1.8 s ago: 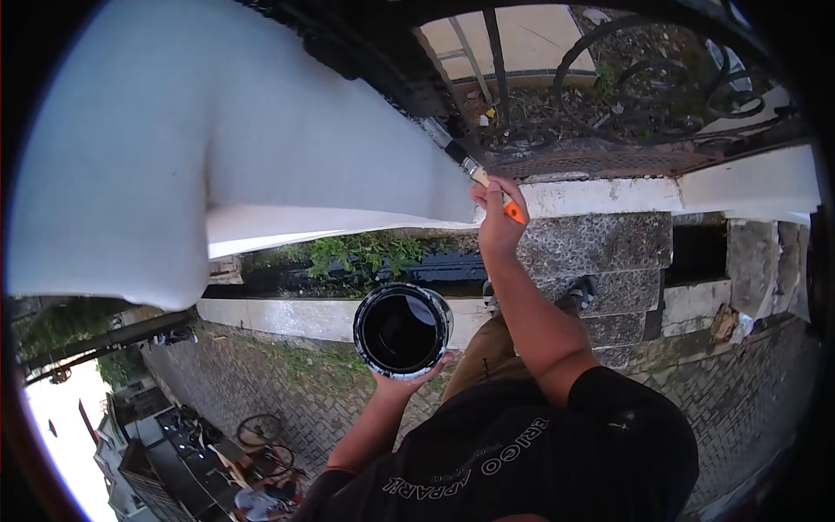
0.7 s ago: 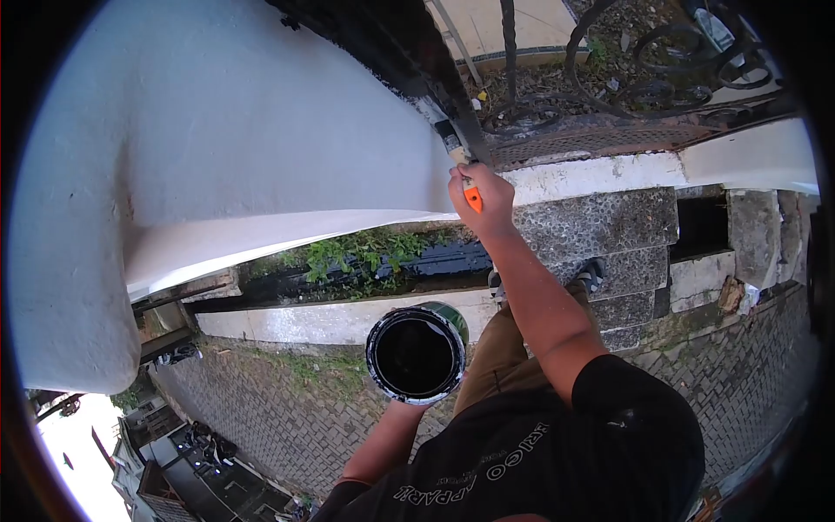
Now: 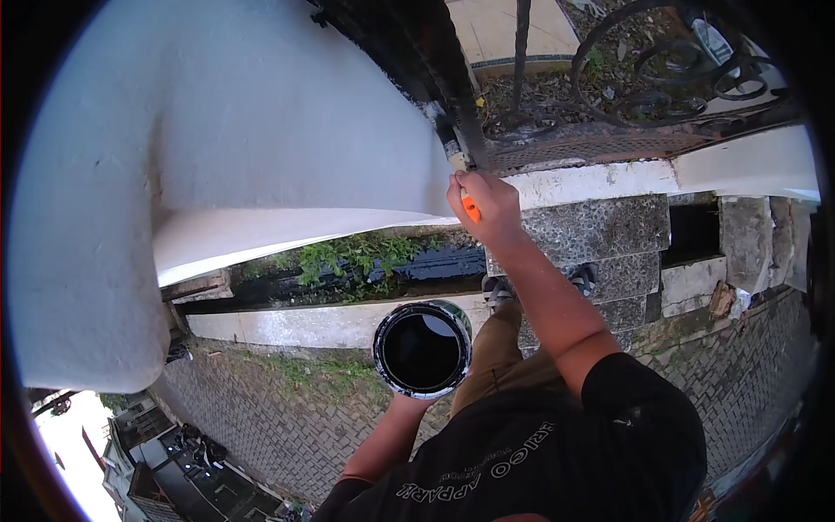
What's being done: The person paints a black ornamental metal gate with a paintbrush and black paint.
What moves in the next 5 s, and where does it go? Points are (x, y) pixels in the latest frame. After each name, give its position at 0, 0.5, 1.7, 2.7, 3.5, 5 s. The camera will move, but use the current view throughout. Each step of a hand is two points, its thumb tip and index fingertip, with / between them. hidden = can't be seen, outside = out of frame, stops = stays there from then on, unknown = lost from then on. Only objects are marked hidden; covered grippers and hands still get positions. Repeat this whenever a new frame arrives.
left hand: (473, 378)/(446, 327) (468, 375)/(425, 325) (462, 378)/(408, 329) stops
right hand: (453, 181)/(459, 178) (459, 183)/(464, 179) (449, 175)/(451, 172) (457, 180)/(459, 177) (445, 164)/(453, 166) (458, 183)/(457, 177)

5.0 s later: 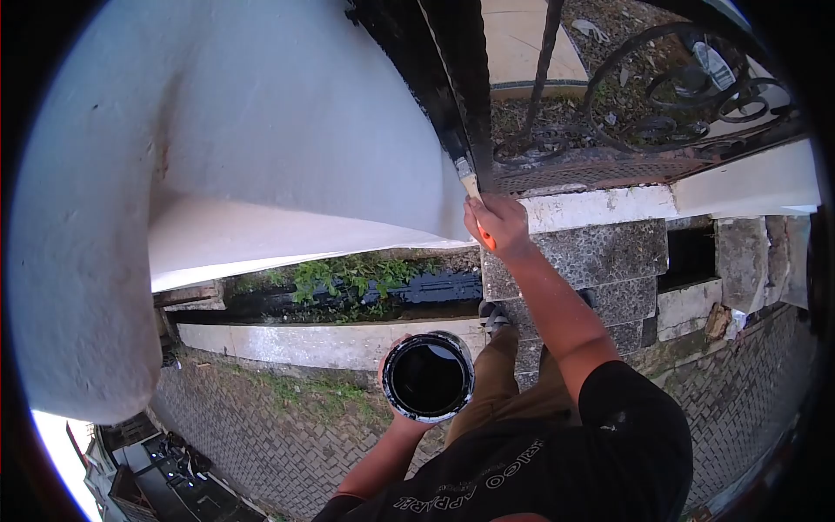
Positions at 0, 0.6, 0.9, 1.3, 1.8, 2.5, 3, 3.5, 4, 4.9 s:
paintbrush with orange-tipped handle: (472, 191) (467, 182) (473, 192) (479, 201) (478, 197) (592, 269) (705, 431) (751, 330) (697, 270) (492, 193)
open can of black paint: (428, 376) (427, 373) (427, 374) (430, 375) (433, 374) (462, 366) (621, 341) (643, 342) (556, 332) (474, 324)
left hand: (464, 402)/(410, 351) (463, 396)/(413, 348) (460, 398)/(416, 348) (464, 400)/(410, 351) (466, 398)/(415, 350) (498, 395)/(419, 338) (630, 365)/(568, 326) (652, 358)/(600, 349) (581, 358)/(497, 335) (508, 334)/(443, 324)
right hand: (467, 205)/(468, 198) (463, 199)/(465, 193) (467, 204)/(471, 200) (473, 211)/(479, 209) (471, 204)/(478, 206) (597, 284)/(605, 277) (704, 449)/(720, 419) (777, 324)/(769, 313) (743, 240)/(729, 249) (488, 203)/(499, 196)

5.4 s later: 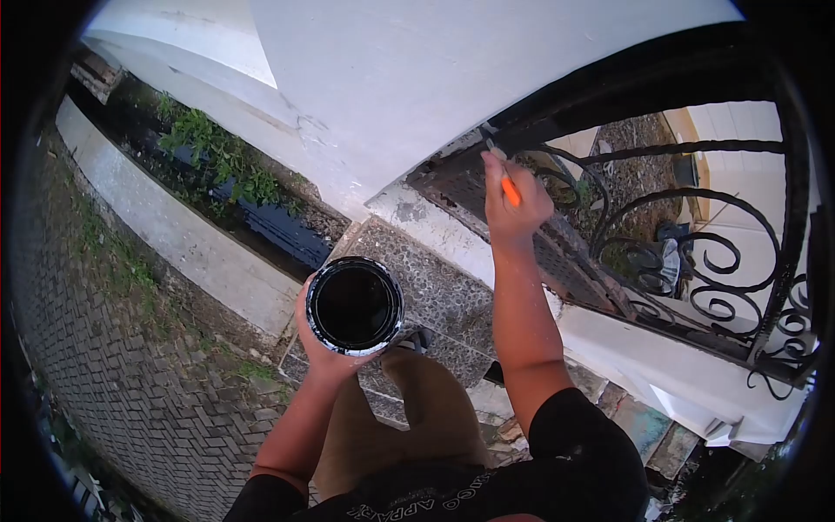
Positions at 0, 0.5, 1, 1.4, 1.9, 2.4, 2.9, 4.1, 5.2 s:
paintbrush with orange-tipped handle: (500, 161) (486, 162) (547, 143) (501, 161) (478, 169) (500, 163) (504, 158) (578, 299) outside
open can of black paint: (354, 305) (369, 312) (380, 313) (368, 318) (361, 320) (369, 323) (367, 320) (399, 367) (466, 459)
left hand: (389, 341)/(312, 279) (399, 351)/(325, 283) (407, 355)/(332, 285) (393, 355)/(322, 291) (390, 357)/(316, 292) (400, 359)/(325, 294) (400, 356)/(323, 288) (420, 389)/(342, 346) (457, 469)/(437, 452)
right hand: (481, 159)/(506, 168) (472, 161)/(488, 169) (529, 141)/(549, 146) (474, 162)/(499, 164) (465, 167)/(480, 174) (481, 162)/(500, 166) (491, 153)/(504, 163) (602, 313)/(602, 310) outside

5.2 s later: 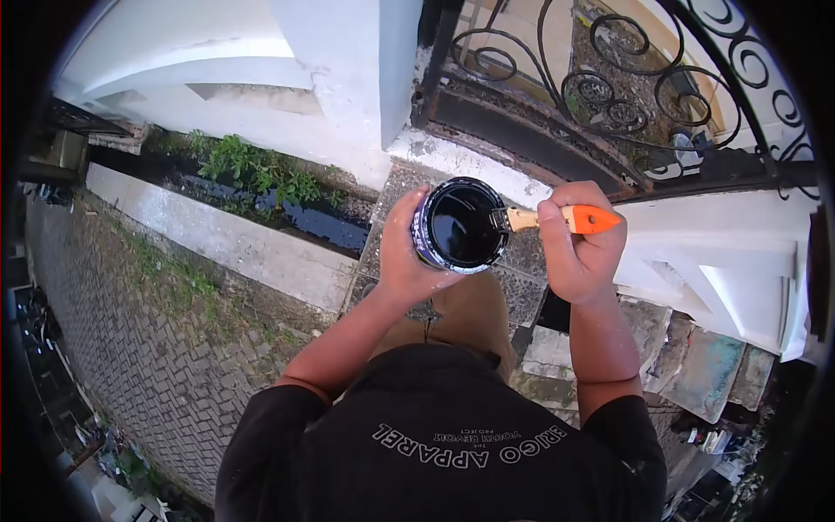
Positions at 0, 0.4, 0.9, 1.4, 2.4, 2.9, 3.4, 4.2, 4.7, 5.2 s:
paintbrush with orange-tipped handle: (532, 219) (494, 227) (517, 196) (501, 184) (426, 57) (417, 89) (417, 89) (423, 70) (420, 63) (422, 53)
open can of black paint: (461, 224) (439, 236) (409, 224) (355, 203) (352, 193) (355, 206) (361, 209) (369, 208) stops
left hand: (467, 264)/(417, 191) (450, 273)/(387, 201) (423, 265)/(361, 194) (379, 248)/(310, 185) (373, 211)/(324, 181) (374, 224)/(327, 193) (378, 224)/(333, 194) (386, 222)/(339, 196) stops
right hand: (540, 208)/(545, 208) (504, 208)/(510, 209) (573, 166)/(572, 170) (543, 175)/(532, 177) (424, 61)/(424, 56) (420, 96)/(412, 94) (421, 96)/(413, 94) (424, 75)/(421, 72) (420, 66)/(419, 63) (418, 55)/(418, 52)

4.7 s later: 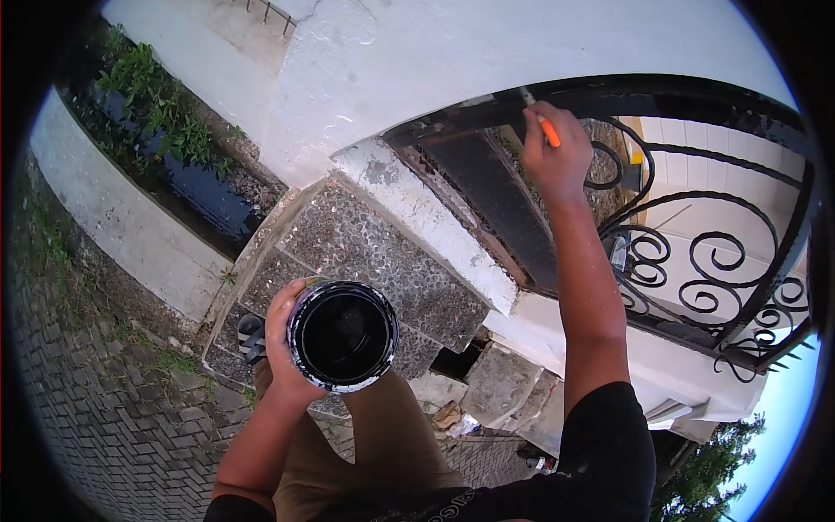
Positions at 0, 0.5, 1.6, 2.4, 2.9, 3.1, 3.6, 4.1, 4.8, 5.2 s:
paintbrush with orange-tipped handle: (535, 108) (552, 100) (577, 120) (562, 202) (456, 376) (445, 372) (498, 318) (471, 317) (594, 176) (622, 120)
open can of black paint: (342, 335) (351, 337) (340, 343) (358, 337) (377, 334) (376, 339) (359, 323) (362, 307) (333, 298) (320, 279)
left hand: (363, 359)/(288, 300) (370, 357)/(298, 300) (360, 366)/(284, 307) (372, 358)/(305, 299) (376, 345)/(333, 300) (371, 349)/(334, 308) (362, 343)/(316, 293) (363, 326)/(318, 272) (346, 323)/(281, 269) (339, 305)/(267, 246)
right hand: (529, 113)/(534, 108) (543, 97)/(549, 93) (555, 137)/(552, 122) (559, 214)/(572, 205) (455, 381)/(464, 377) (443, 368)/(447, 365) (552, 318)/(542, 314) (528, 300)/(514, 309) (608, 171)/(601, 188) (626, 109)/(623, 126)

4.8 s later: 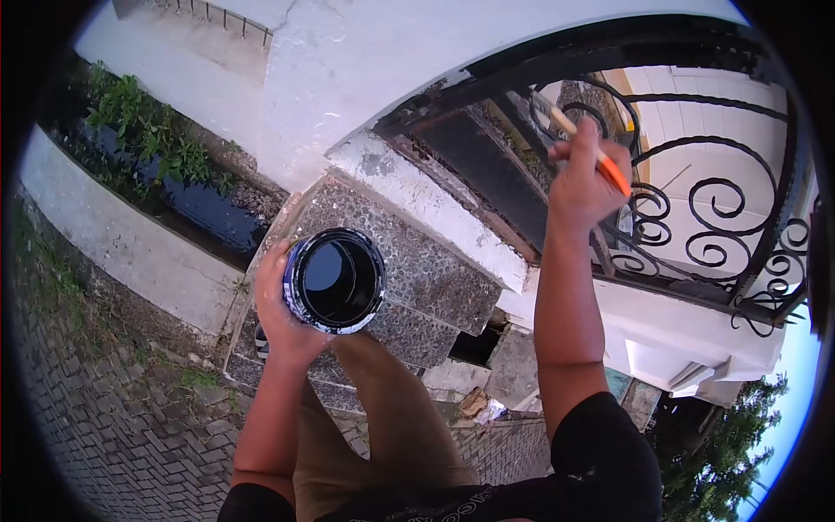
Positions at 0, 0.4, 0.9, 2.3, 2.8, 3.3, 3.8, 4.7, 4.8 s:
paintbrush with orange-tipped handle: (571, 129) (593, 74) (548, 89) (526, 101) (553, 93) (507, 103) (619, 61) (538, 85) (501, 94)
open can of black paint: (335, 279) (322, 263) (320, 272) (323, 288) (321, 296) (326, 300) (322, 308) (339, 310) (339, 310)
left hand: (352, 303)/(283, 255) (343, 288)/(268, 236) (340, 297)/(271, 246) (340, 314)/(273, 256) (335, 317)/(269, 258) (343, 324)/(280, 264) (338, 323)/(269, 280) (354, 330)/(291, 280) (354, 330)/(290, 280)
right hand: (584, 122)/(581, 140) (595, 62)/(596, 80) (532, 80)/(547, 101) (512, 93)/(519, 96) (528, 92)/(539, 95) (502, 97)/(511, 104) (590, 47)/(613, 59) (522, 85)/(531, 93) (488, 97)/(495, 101)

